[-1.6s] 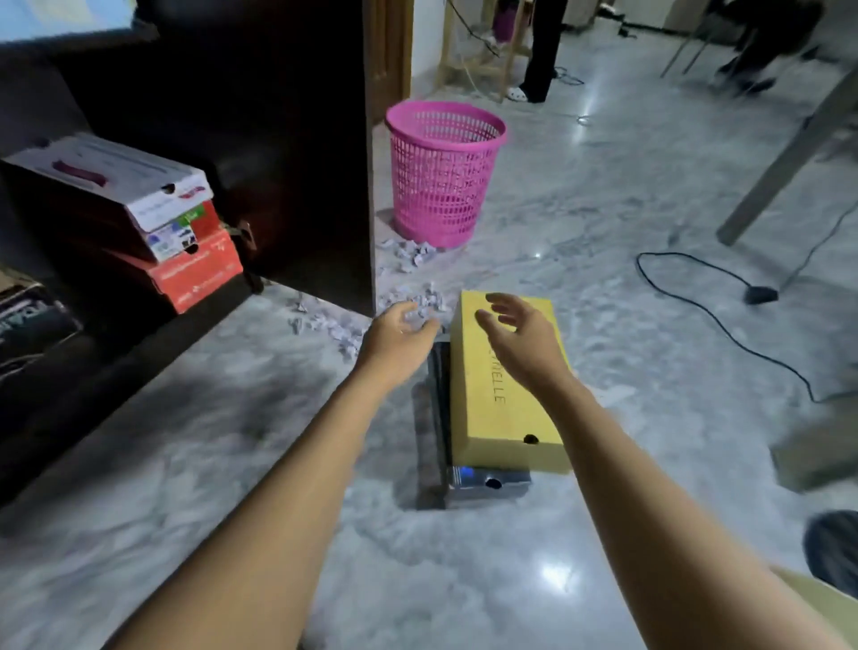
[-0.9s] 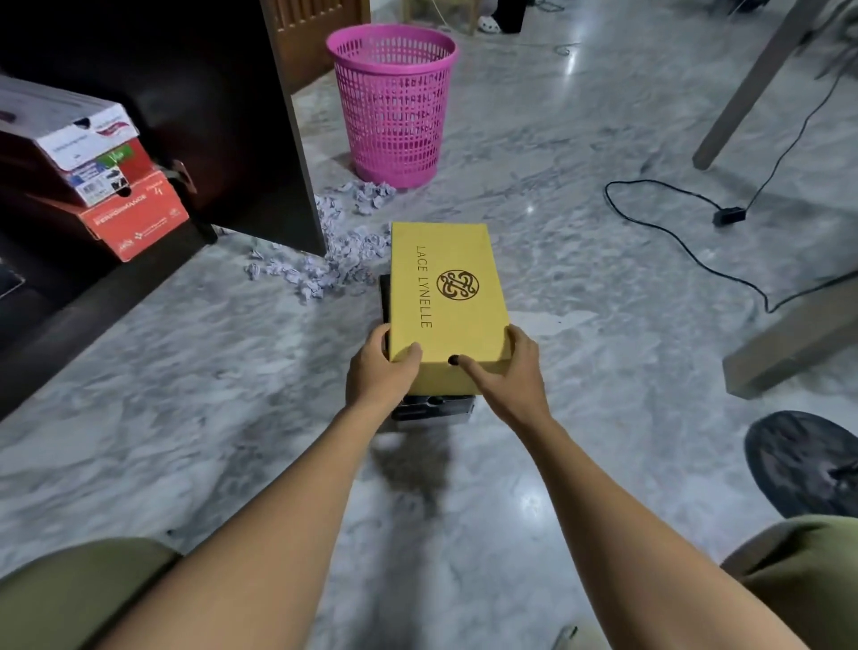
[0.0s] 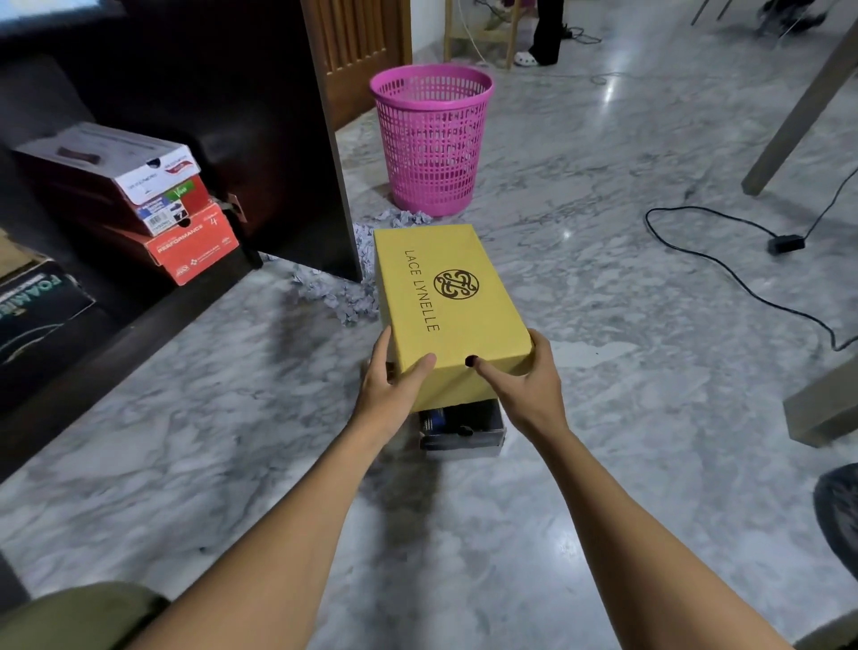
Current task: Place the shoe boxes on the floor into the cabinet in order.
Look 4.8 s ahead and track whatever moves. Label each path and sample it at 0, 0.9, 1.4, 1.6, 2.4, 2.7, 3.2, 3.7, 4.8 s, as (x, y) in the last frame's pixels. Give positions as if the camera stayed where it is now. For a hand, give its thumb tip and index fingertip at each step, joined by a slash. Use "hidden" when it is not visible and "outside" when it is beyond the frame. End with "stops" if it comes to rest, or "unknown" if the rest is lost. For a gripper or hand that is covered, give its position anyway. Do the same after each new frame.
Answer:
yellow shoe box: (449, 311) outside outside outside outside outside outside stops
black Skechers shoe box: (460, 423) (460, 423) (460, 423) (460, 423) (460, 423) (460, 423) (460, 423) (460, 423) (441, 391)
left hand: (430, 350)/(392, 318) (58, 7)/outside outside outside outside outside outside (218, 114)/(222, 111) (438, 422)/(422, 424)
right hand: (473, 361)/(513, 331) (170, 14)/outside outside outside outside outside outside (274, 112)/(290, 93) (462, 452)/(478, 415)

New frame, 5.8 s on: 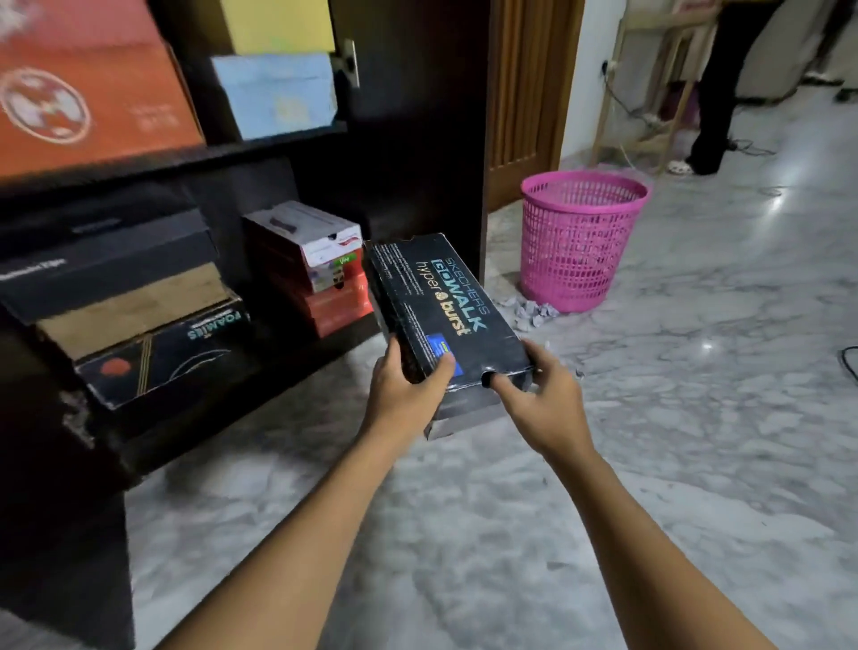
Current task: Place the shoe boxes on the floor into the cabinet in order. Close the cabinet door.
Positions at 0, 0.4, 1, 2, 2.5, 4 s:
black Skechers shoe box: (445, 326) outside outside outside outside hidden
dark wooden cabinet door: (416, 127) (416, 127) (416, 127) (416, 127) (416, 127) outside
left hand: (451, 355)/(436, 333) (359, 51)/(351, 47) outside outside outside outside
right hand: (489, 378)/(497, 345) (429, 68)/(449, 46) outside outside outside outside

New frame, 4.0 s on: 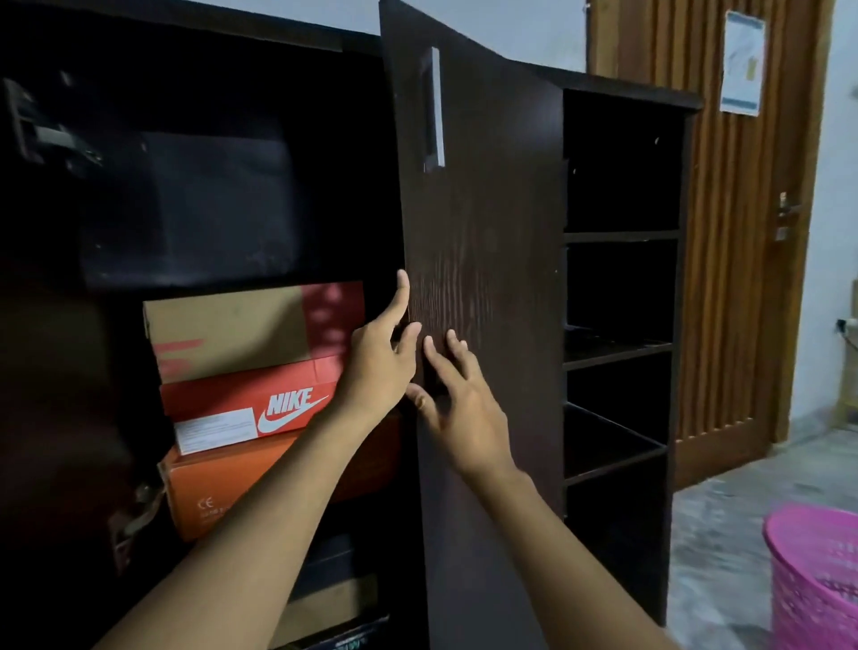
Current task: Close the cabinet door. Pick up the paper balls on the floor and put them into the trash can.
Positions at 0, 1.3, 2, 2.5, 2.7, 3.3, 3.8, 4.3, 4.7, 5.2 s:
dark wooden cabinet door: (40, 362) (40, 362) outside (228, 405) (245, 377) (236, 352) (227, 363) (227, 363) (227, 363) hidden
left hand: (415, 324)/(400, 267) (340, 342)/(336, 331) outside (321, 291)/(299, 213) (350, 297)/(338, 225) (336, 323)/(331, 271) (339, 345)/(334, 292) (529, 504)/(522, 483) outside/(692, 643) outside
right hand: (406, 384)/(425, 334) (373, 393)/(372, 391) (150, 464)/(138, 427) (316, 437)/(322, 345) (359, 400)/(364, 338) (364, 365)/(372, 317) (384, 366)/(392, 330) (555, 511)/(559, 485) outside/(744, 649) outside

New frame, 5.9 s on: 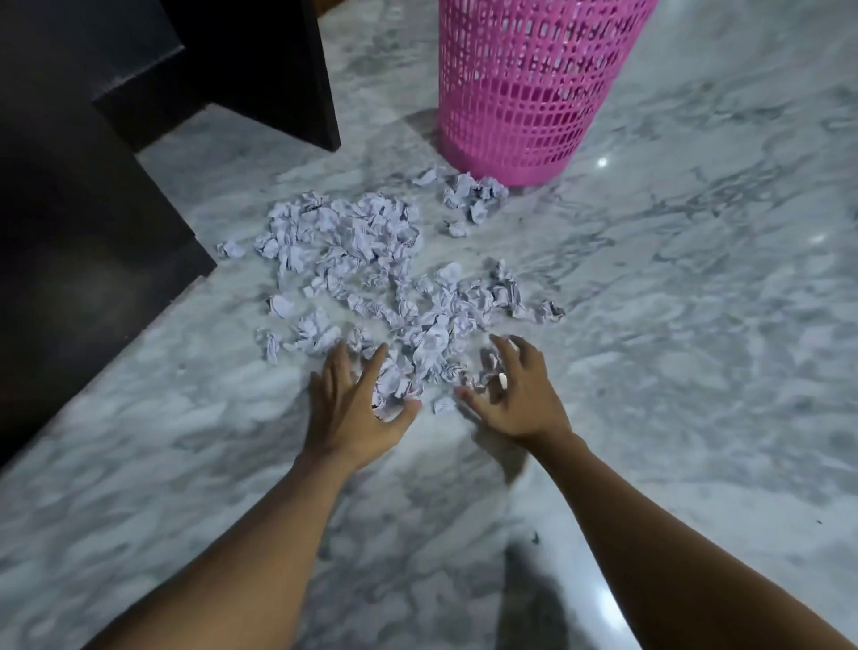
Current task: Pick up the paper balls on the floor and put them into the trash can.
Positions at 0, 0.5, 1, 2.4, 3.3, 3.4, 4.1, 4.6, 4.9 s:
handful of crumpled paper balls: (386, 379) (388, 369) (384, 368) (364, 351) (367, 331) (372, 329) (364, 280) outside outside
handful of crumpled paper balls: (456, 355) (437, 371) (449, 351) (407, 347) (408, 335) (410, 335) (435, 270) outside outside
left hand: (417, 399)/(381, 344) (400, 385)/(397, 359) (390, 383)/(387, 371) (379, 363)/(368, 338) (383, 339)/(378, 292) (387, 335)/(384, 284) (381, 289)/(367, 288) outside outside
right hand: (457, 388)/(493, 342) (421, 381)/(426, 348) (426, 344)/(445, 333) (393, 348)/(396, 330) (396, 343)/(400, 321) (398, 345)/(401, 323) (415, 278)/(422, 259) outside outside

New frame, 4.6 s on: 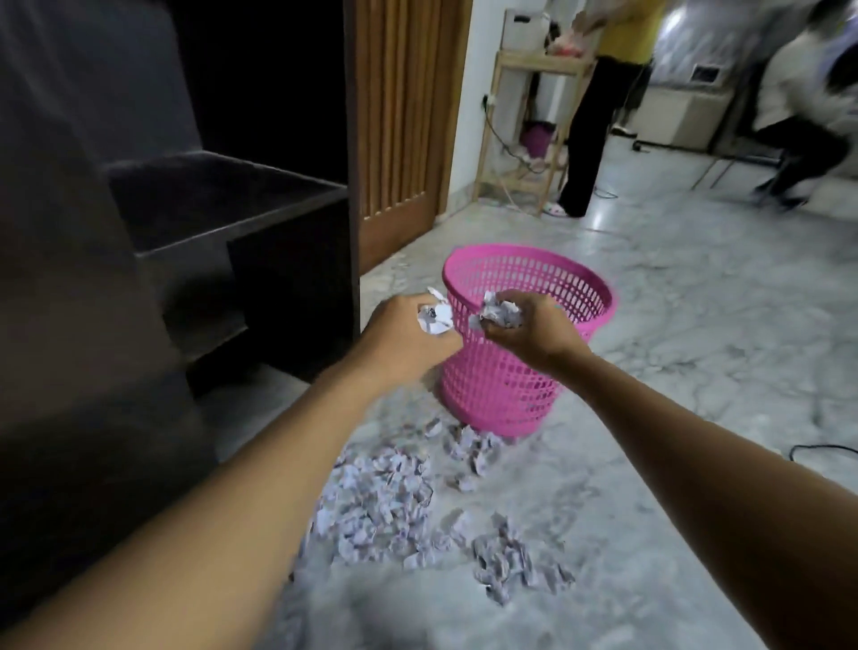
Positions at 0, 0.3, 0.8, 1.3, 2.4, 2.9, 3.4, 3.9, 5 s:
handful of crumpled paper balls: (433, 315) (514, 243) (532, 320) hidden hidden hidden hidden hidden hidden
handful of crumpled paper balls: (500, 312) (575, 255) (579, 276) hidden hidden hidden hidden hidden hidden
handful of crumpled paper balls: (509, 563) hidden hidden hidden (509, 554) (453, 530) (438, 531) (463, 492) (453, 486)
left hand: (452, 337)/(442, 341) (532, 258)/(527, 264) (555, 304)/(537, 294) (522, 301)/(517, 308) (435, 508)/(413, 476) (424, 526)/(406, 495) (412, 532)/(405, 518) (422, 521)/(407, 510) (426, 527)/(391, 478)
right hand: (484, 327)/(484, 311) (559, 264)/(561, 261) (571, 283)/(571, 283) (539, 300)/(537, 285) (485, 590)/(508, 524) (435, 548)/(444, 512) (422, 539)/(421, 520) (462, 497)/(457, 487) (445, 530)/(430, 458)

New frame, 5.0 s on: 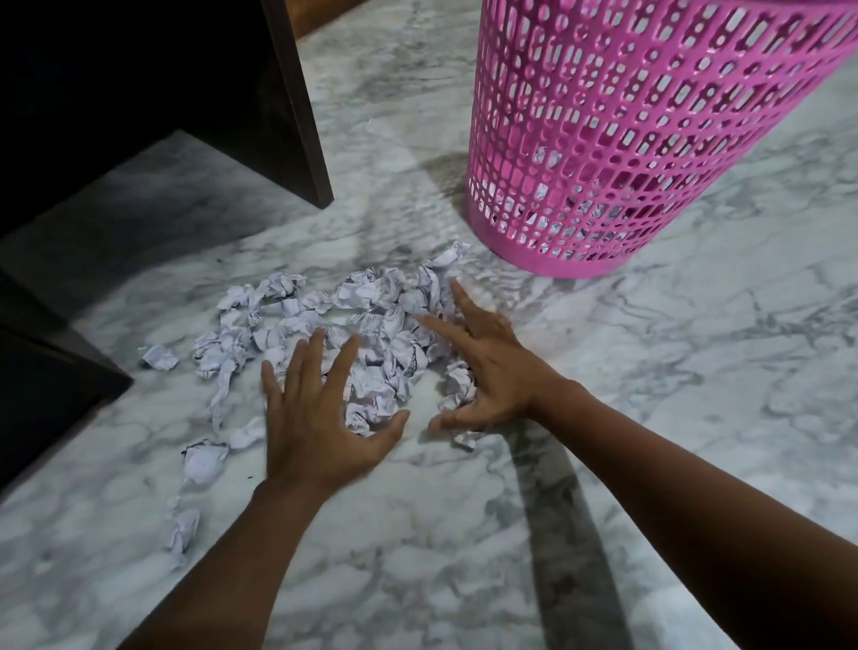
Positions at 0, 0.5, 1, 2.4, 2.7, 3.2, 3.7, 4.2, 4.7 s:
handful of crumpled paper balls: (365, 389) (353, 398) (344, 399) (332, 406) (316, 274) hidden outside hidden hidden
handful of crumpled paper balls: (449, 362) (404, 383) (407, 356) (432, 387) (456, 249) outside outside hidden hidden
left hand: (402, 413)/(354, 335) (371, 405)/(355, 370) (362, 400)/(346, 374) (355, 398)/(338, 380) (350, 265)/(340, 289) outside outside outside (237, 307)/(233, 283)
right hand: (431, 420)/(421, 310) (389, 408)/(376, 354) (390, 368)/(392, 346) (411, 396)/(403, 368) (426, 268)/(416, 241) outside outside outside (296, 353)/(301, 332)

